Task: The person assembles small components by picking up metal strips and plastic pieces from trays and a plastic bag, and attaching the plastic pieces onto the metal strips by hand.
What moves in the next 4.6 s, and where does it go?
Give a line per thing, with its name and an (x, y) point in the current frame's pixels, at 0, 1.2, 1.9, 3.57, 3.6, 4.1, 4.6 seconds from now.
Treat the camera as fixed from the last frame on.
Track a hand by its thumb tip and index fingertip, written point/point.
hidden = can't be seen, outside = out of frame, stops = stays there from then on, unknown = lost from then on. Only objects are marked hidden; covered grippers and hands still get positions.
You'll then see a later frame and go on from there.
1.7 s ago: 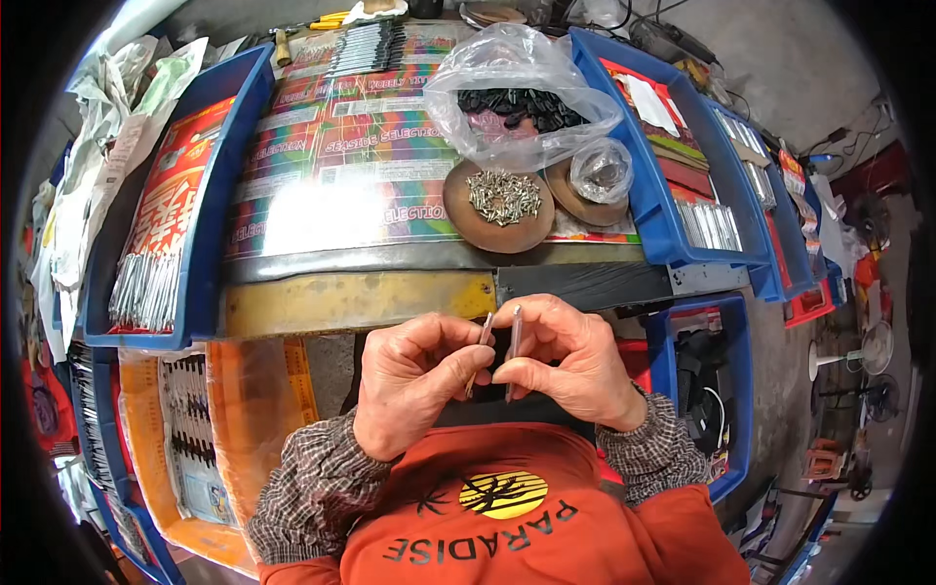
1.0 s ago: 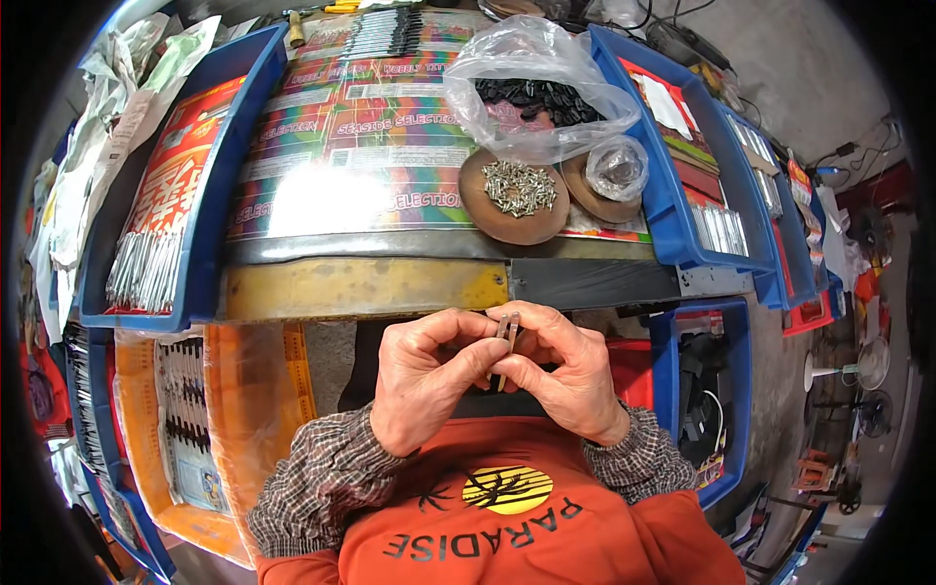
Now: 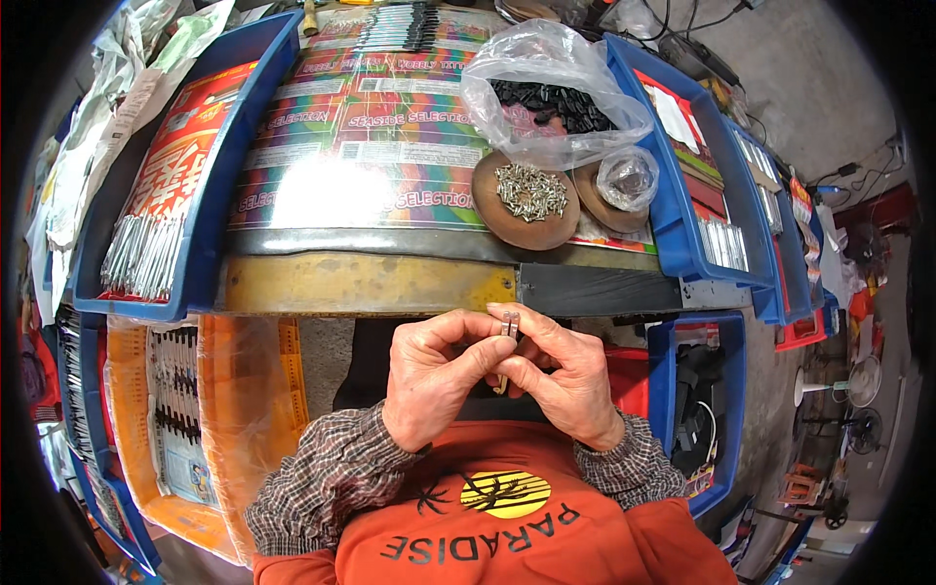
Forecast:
silver metal strip: (505, 342) (468, 313) (453, 308) (491, 360) (491, 360) (491, 383) (494, 401)
silver metal strip: (513, 339) (471, 317) (456, 312) (494, 363) (494, 363) hidden hidden
black plastic head piece: hidden hidden hidden (528, 341) (526, 343) (510, 373) (511, 392)
left hand: (503, 341)/(511, 334) (471, 320)/(469, 306) (451, 318)/(451, 303) (482, 367)/(490, 351) (483, 367)/(491, 351) (488, 389)/(491, 372) (489, 405)/(493, 388)
right hand: (499, 362)/(496, 303) (553, 175)/(553, 169) (553, 126)/(549, 115) (533, 345)/(523, 327) (531, 347)/(521, 329) (514, 374)/(501, 360) (510, 398)/(506, 380)

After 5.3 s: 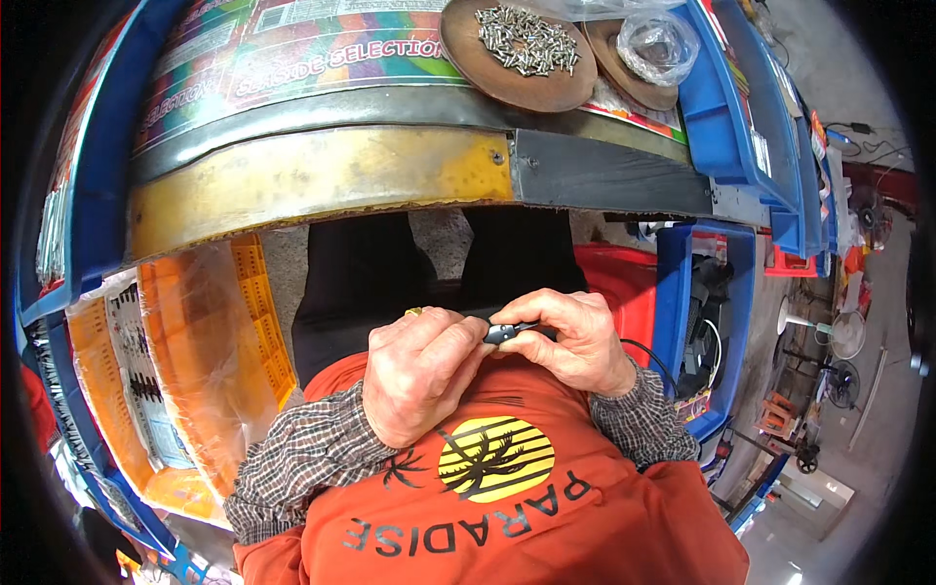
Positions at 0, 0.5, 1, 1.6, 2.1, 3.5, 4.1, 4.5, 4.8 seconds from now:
black plastic head piece: (503, 332) (501, 325) (504, 320) (484, 265) (444, 246) (483, 285) (491, 279) stops
left hand: (479, 344)/(481, 330) (475, 338)/(480, 321) (478, 333)/(483, 316) (448, 285)/(453, 263) (414, 264)/(415, 244) (458, 304)/(462, 279) (457, 300)/(466, 275) (451, 302)/(463, 278) (449, 299)/(464, 276)
right hand: (502, 341)/(499, 318) (499, 336)/(499, 311) (504, 331)/(501, 305) (555, 169)/(574, 131) (533, 131)/(555, 82) (496, 276)/(509, 256) (510, 278)/(517, 260) (506, 307)/(499, 267) (506, 309)/(494, 274)

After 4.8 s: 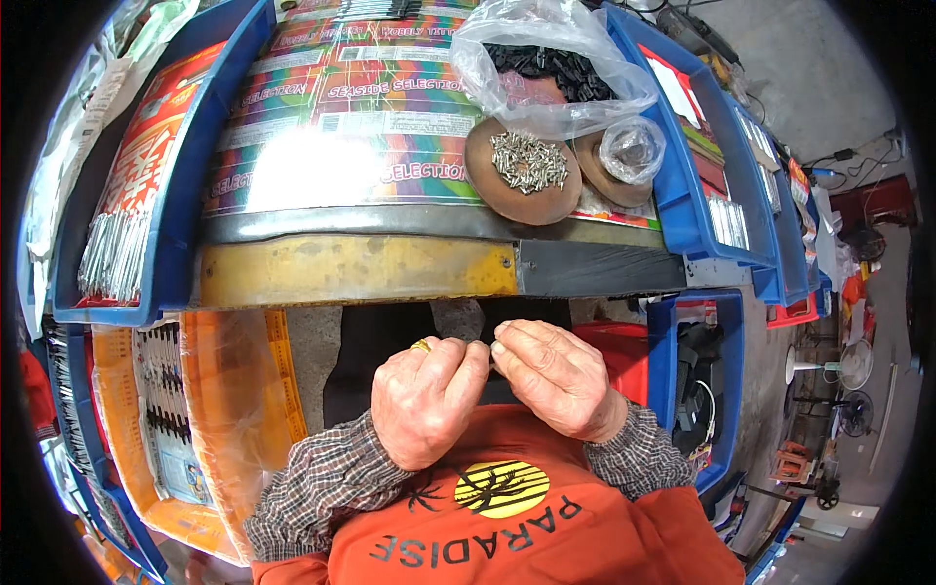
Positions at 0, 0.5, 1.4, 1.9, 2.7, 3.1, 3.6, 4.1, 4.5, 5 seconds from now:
black plastic head piece: (501, 348) (501, 345) (470, 312) (476, 318) (495, 332) (500, 334) (500, 328) (499, 336) (494, 331) (488, 324)
left hand: (467, 368)/(480, 350) (475, 361)/(493, 335) (441, 330)/(448, 313) (447, 338)/(453, 318) (471, 352)/(473, 334) (475, 349)/(484, 333) (474, 350)/(483, 329) (474, 353)/(485, 332) (477, 342)/(492, 322) (471, 333)/(480, 315)
right hand: (512, 376)/(503, 348) (503, 338)/(493, 344) (520, 229)/(538, 189) (527, 229)/(539, 209) (507, 339)/(520, 326) (509, 343)/(519, 328) (505, 339)/(514, 330) (501, 326)/(492, 332) (497, 311)/(489, 323) (493, 306)/(485, 311)

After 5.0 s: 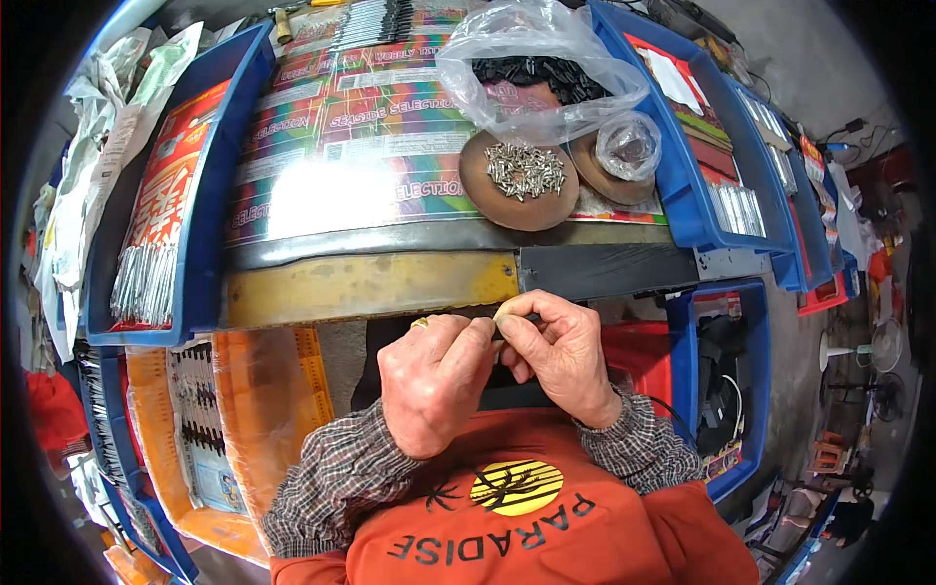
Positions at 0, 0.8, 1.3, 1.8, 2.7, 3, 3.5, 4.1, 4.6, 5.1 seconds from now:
black plastic head piece: (497, 335) (371, 72) (386, 55) hidden hidden hidden hidden hidden hidden hidden
silver metal strip: hidden hidden hidden hidden hidden hidden hidden (229, 205) (376, 296) (426, 295)
left hand: (482, 344)/(488, 327) (351, 77)/(356, 68) (367, 60)/(377, 50) (382, 61)/(384, 58) (189, 261)/(190, 241) (197, 240)/(198, 220) (180, 245)/(183, 230) (213, 249)/(211, 215) (370, 315)/(377, 293) (421, 314)/(431, 295)
right hand: (501, 318)/(495, 322) (538, 280)/(539, 273) (536, 299)/(542, 287) (547, 292)/(547, 284) (557, 266)/(555, 264) (580, 253)/(576, 247) (589, 251)/(582, 244) (602, 272)/(596, 264) (677, 246)/(682, 239) (719, 190)/(715, 181)

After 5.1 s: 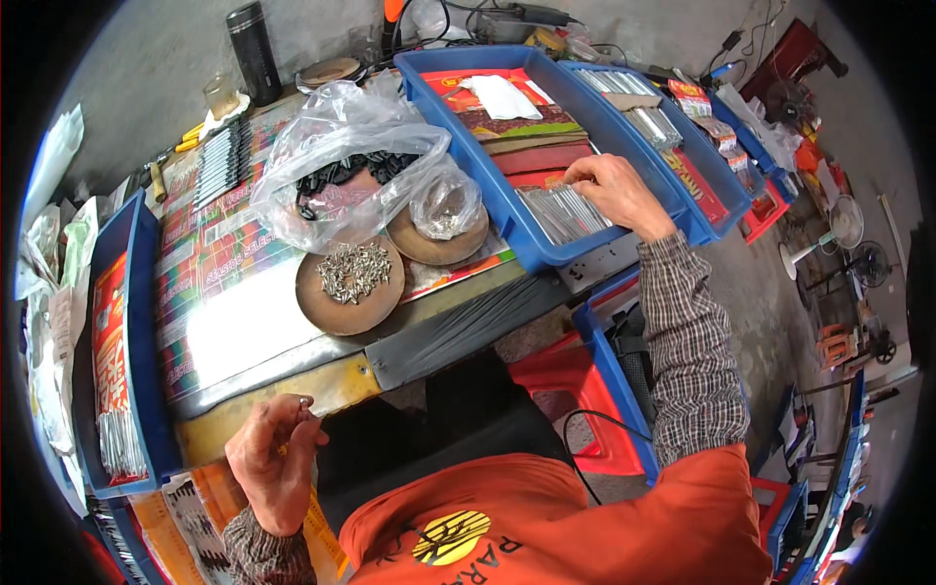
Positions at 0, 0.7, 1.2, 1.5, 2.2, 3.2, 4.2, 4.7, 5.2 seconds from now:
silver metal strip: (303, 408) (331, 405) (338, 414) (339, 417) (370, 418) (393, 428) (396, 418) (395, 454) (377, 409)
silver metal strip: hidden hidden (589, 185) (596, 184) (533, 278) (404, 424) (402, 413) (400, 456) (382, 411)
left hand: (306, 423)/(305, 408) (333, 424)/(327, 407) (338, 433)/(332, 416) (339, 438)/(334, 423) (370, 424)/(374, 415) (388, 424)/(394, 414) (392, 418)/(398, 413) (401, 446)/(403, 439) (385, 422)/(379, 408)
right hand: (576, 182)/(571, 175) (593, 191)/(580, 180) (590, 191)/(585, 174) (597, 194)/(604, 189) (520, 292)/(529, 286) (400, 437)/(374, 393) (400, 434)/(374, 384) (399, 425)/(381, 405) (384, 409)/(373, 396)

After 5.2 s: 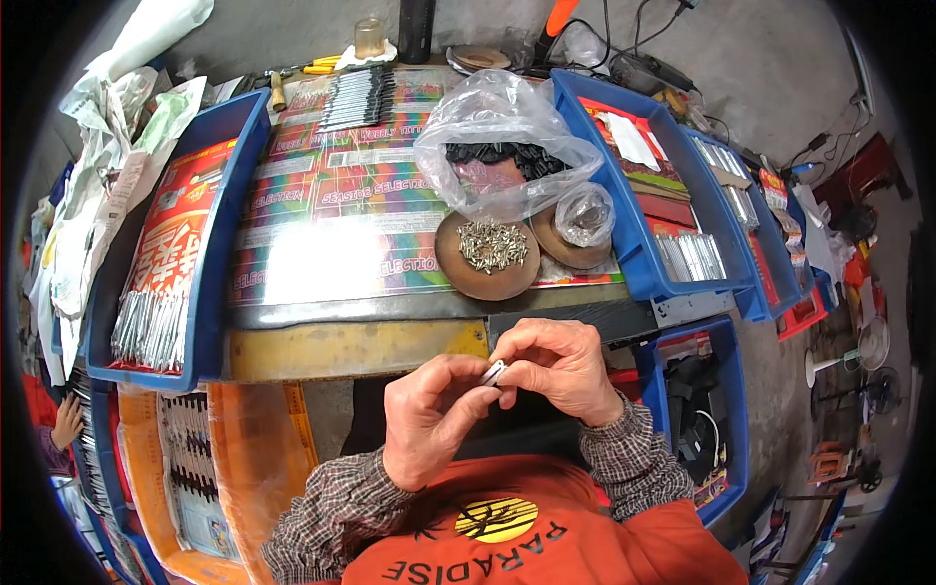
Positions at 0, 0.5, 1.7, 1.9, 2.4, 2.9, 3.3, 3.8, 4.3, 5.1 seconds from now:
silver metal strip: (490, 374) (460, 365) (436, 359) (432, 365) (467, 390) (476, 405) (489, 420) (498, 445) (492, 445) hidden
silver metal strip: (494, 377) (463, 368) (438, 362) (434, 368) (469, 394) (479, 407) (491, 421) (500, 448) hidden hidden
black plastic head piece: hidden hidden (504, 157) (498, 206) (507, 365) (500, 385) (501, 404) (505, 433) (502, 436) (501, 447)
left hand: (491, 389)/(489, 374) (463, 376)/(458, 361) (435, 367)/(433, 357) (432, 371)/(429, 364) (464, 403)/(465, 385) (469, 411)/(478, 398) (473, 425)/(480, 412) (480, 450)/(487, 439) (479, 453)/(485, 436) (482, 459)/(487, 448)
right hand: (500, 375)/(493, 361) (504, 281)/(502, 273) (506, 162)/(509, 148) (502, 212)/(500, 194) (510, 374)/(505, 346) (507, 389)/(500, 363) (508, 404)/(496, 388) (515, 435)/(507, 418) (497, 453)/(494, 431) (504, 452)/(496, 440)

